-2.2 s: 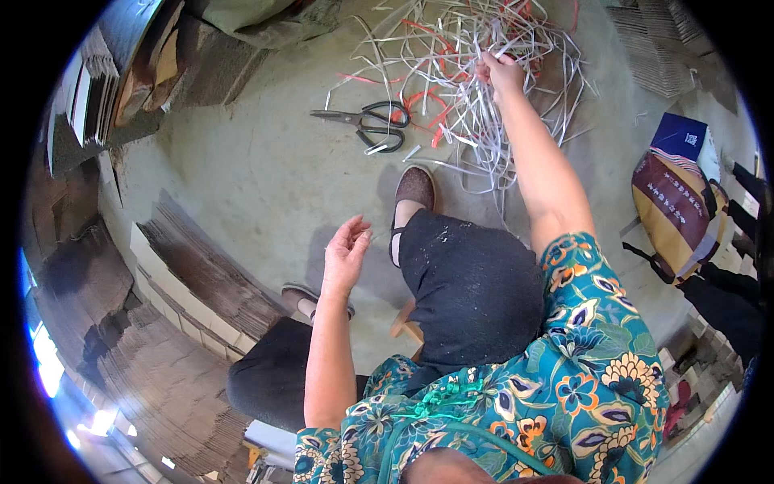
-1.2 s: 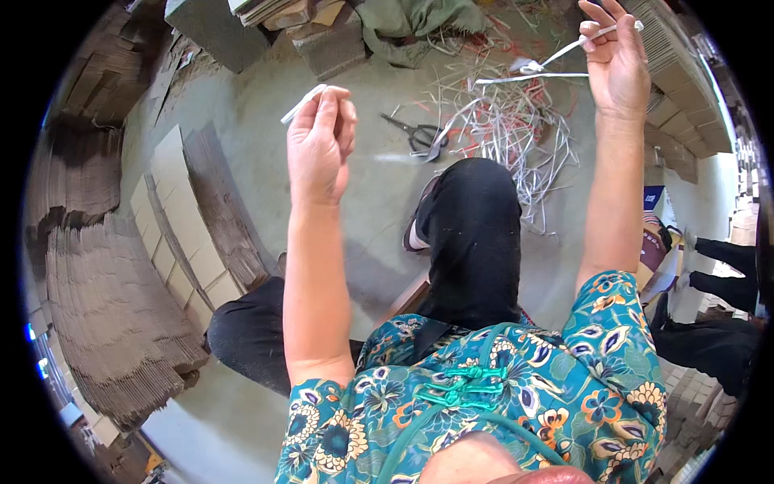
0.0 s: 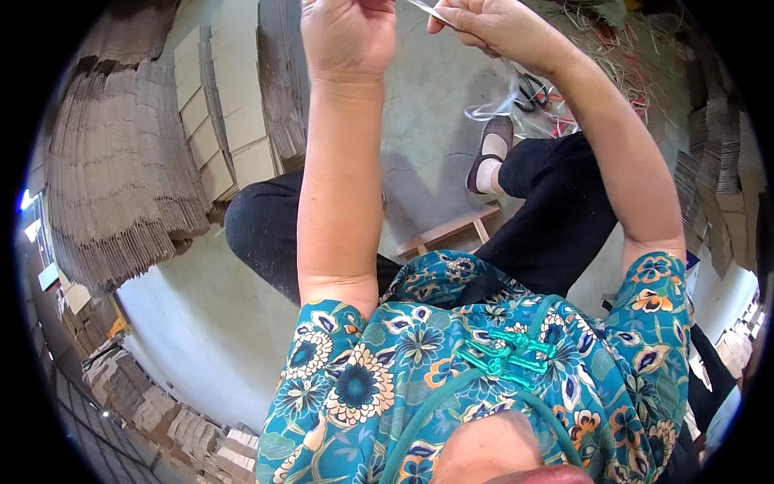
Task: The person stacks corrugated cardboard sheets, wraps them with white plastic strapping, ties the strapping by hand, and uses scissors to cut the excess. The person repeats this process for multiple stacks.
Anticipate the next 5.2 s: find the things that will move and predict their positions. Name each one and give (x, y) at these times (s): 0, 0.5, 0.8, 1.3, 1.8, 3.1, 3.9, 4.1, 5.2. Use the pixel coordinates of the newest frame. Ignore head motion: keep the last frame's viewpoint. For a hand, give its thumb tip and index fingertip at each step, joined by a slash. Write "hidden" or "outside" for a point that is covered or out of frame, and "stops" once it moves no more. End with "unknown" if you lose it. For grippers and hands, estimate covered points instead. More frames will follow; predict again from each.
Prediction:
white plastic strap: (426, 10) (408, 37) (426, 102) (443, 138) (433, 128) (440, 95) stops
white plastic strap: outside (406, 20) (426, 91) (441, 72) (424, 75) (407, 48) stops
small batch of cardboard sheets: hidden hidden hidden hidden hidden (211, 132) (187, 134) (175, 142) (237, 91)
left hand: outside (239, 45)/(250, 38) (271, 107)/(278, 102) (282, 126)/(287, 124) (293, 132)/(293, 133) (238, 154)/(207, 143) (196, 157)/(178, 155) (181, 168)/(161, 167) (251, 111)/(228, 114)
right hand: (445, 16)/(440, 33) (537, 51)/(543, 56) (561, 107)/(567, 110) (555, 63)/(560, 51) (563, 114)/(564, 113) (310, 109)/(314, 105) (329, 119)/(330, 117) (341, 117)/(342, 116) (269, 104)/(274, 89)

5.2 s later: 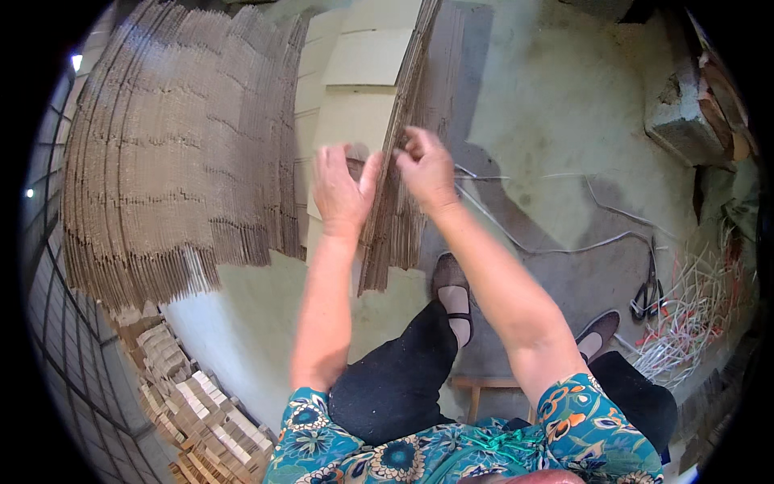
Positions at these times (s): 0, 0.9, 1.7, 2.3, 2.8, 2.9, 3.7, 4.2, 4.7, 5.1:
thick stack of corrugated cardboard sheets: (423, 121) (381, 166) (375, 132) (495, 108) (542, 204) (544, 217) (528, 200) (531, 191) stops
left hand: (382, 157)/(349, 142) (325, 125)/(311, 107) (244, 97)/(252, 51) (401, 37)/(408, 22) (424, 125)/(444, 116) (444, 156)/(464, 151) (476, 188)/(457, 183) (554, 283)/(577, 244) stops
right hand: (400, 149)/(410, 131) (419, 130)/(420, 134) unknown

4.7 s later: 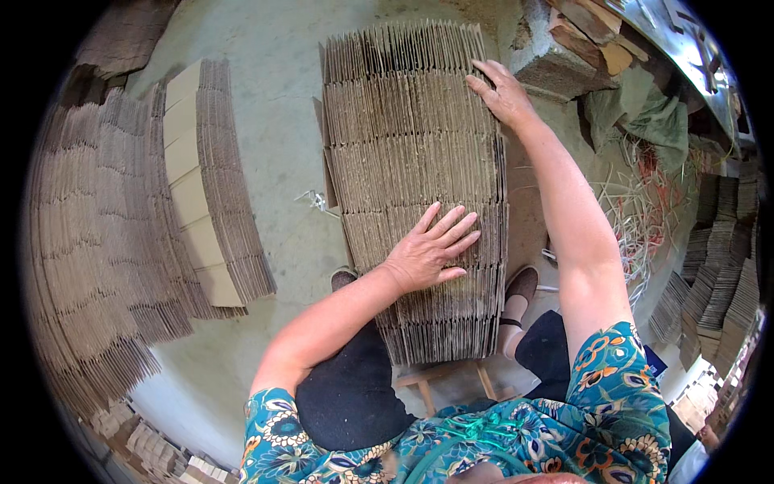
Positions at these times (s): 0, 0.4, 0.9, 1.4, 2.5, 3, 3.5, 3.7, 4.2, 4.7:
right hand: (467, 80)/(478, 57) (472, 70)/(489, 72) (481, 70)/(479, 64) (463, 65)/(472, 61) (451, 63)/(451, 58) (438, 63)/(444, 57) (426, 64)/(434, 57) (420, 66)/(427, 62) (419, 64)/(420, 60) (402, 67)/(413, 63)

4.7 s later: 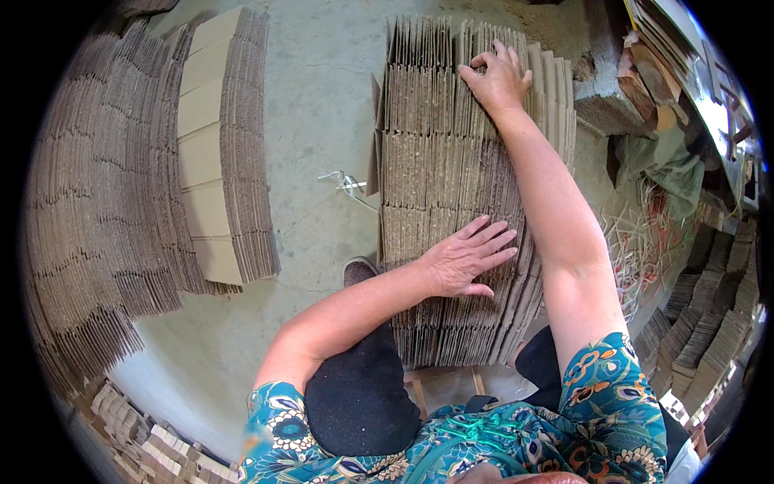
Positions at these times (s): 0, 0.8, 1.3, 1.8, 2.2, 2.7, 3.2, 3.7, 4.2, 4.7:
few thin cardboard sheets: hidden hidden hidden hidden hidden hidden (209, 167) (209, 167) (206, 172) (199, 139)
right hand: (463, 66)/(473, 65) (456, 63)/(457, 59) (438, 62)/(454, 63) (446, 61)/(451, 59) (435, 65)/(447, 58) (426, 60)/(433, 62) (417, 60)/(430, 55) (434, 66)/(435, 42) stops

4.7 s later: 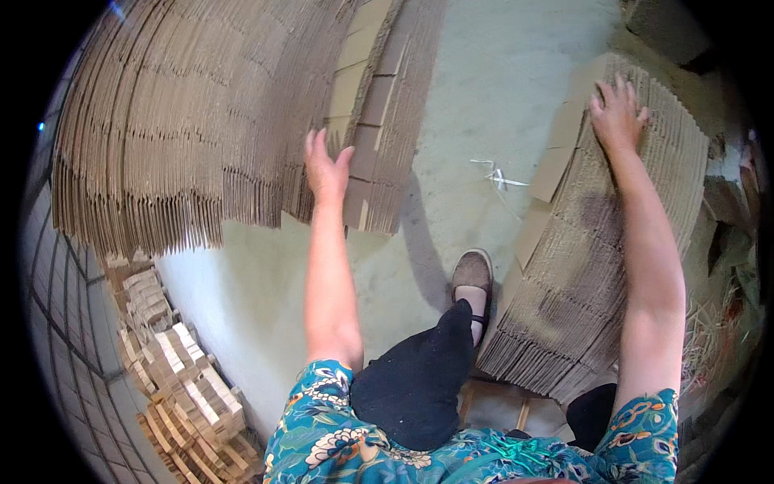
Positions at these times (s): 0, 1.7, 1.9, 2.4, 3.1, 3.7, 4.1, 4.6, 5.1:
white plastic strap: (509, 208) (509, 208) (509, 208) (509, 208) (594, 193) (652, 185) (551, 187) (634, 221) (633, 223)
thick stack of corrugated cardboard sheets: (593, 230) (601, 233) (598, 232) (573, 239) (566, 229) (565, 230) (581, 253) (583, 245) (583, 245)
few thin cardboard sheets: (357, 79) (542, 190) (534, 200) hidden hidden hidden hidden hidden hidden
left hand: (349, 149)/(321, 129) (509, 294)/(511, 261) (513, 287)/(502, 256) (528, 240)/(517, 211) (597, 331)/(623, 301) (602, 328)/(625, 305) (542, 198)/(535, 176) (512, 187)/(513, 179) (495, 154)/(500, 152)
right hand: (598, 99)/(604, 81) (588, 108)/(603, 80) (685, 165)/(705, 156) (635, 240)/(638, 242) (654, 247)/(649, 245) (662, 237)/(654, 234) (573, 191)/(572, 186) (542, 159)/(548, 163) (546, 163)/(548, 165)

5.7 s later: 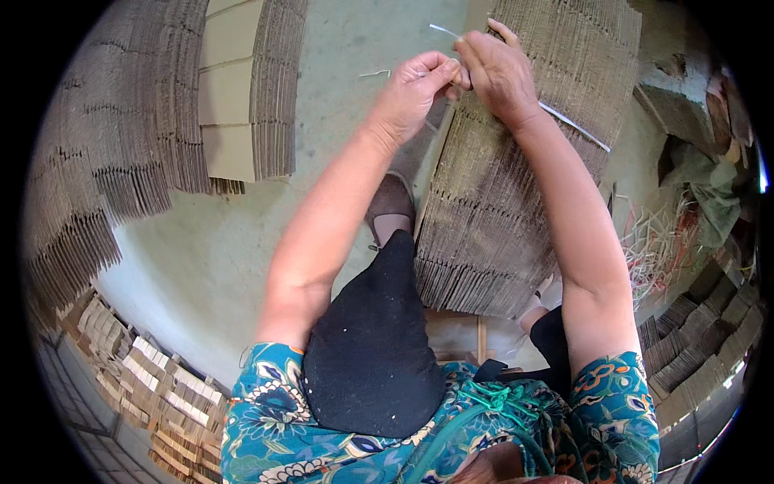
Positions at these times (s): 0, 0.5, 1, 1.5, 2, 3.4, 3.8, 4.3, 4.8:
white plastic strap: (562, 119) (556, 117) (478, 83) (479, 71) (480, 77) (502, 88) (570, 123) (582, 131) (474, 85)
left hand: (454, 69)/(463, 77) (466, 73)/(472, 67) (462, 70)/(467, 73) (460, 71)/(461, 72) (446, 73)/(444, 85) (468, 76)/(460, 85) (454, 75)/(455, 86) (459, 72)/(440, 73) (467, 85)/(467, 79)
right hand: (457, 48)/(459, 46) (447, 54)/(443, 39) (488, 92)/(495, 88) (487, 70)/(493, 66) (508, 81)/(522, 90) (518, 73)/(517, 61) (466, 74)/(468, 72) (465, 78)/(463, 72) (480, 83)/(481, 79)

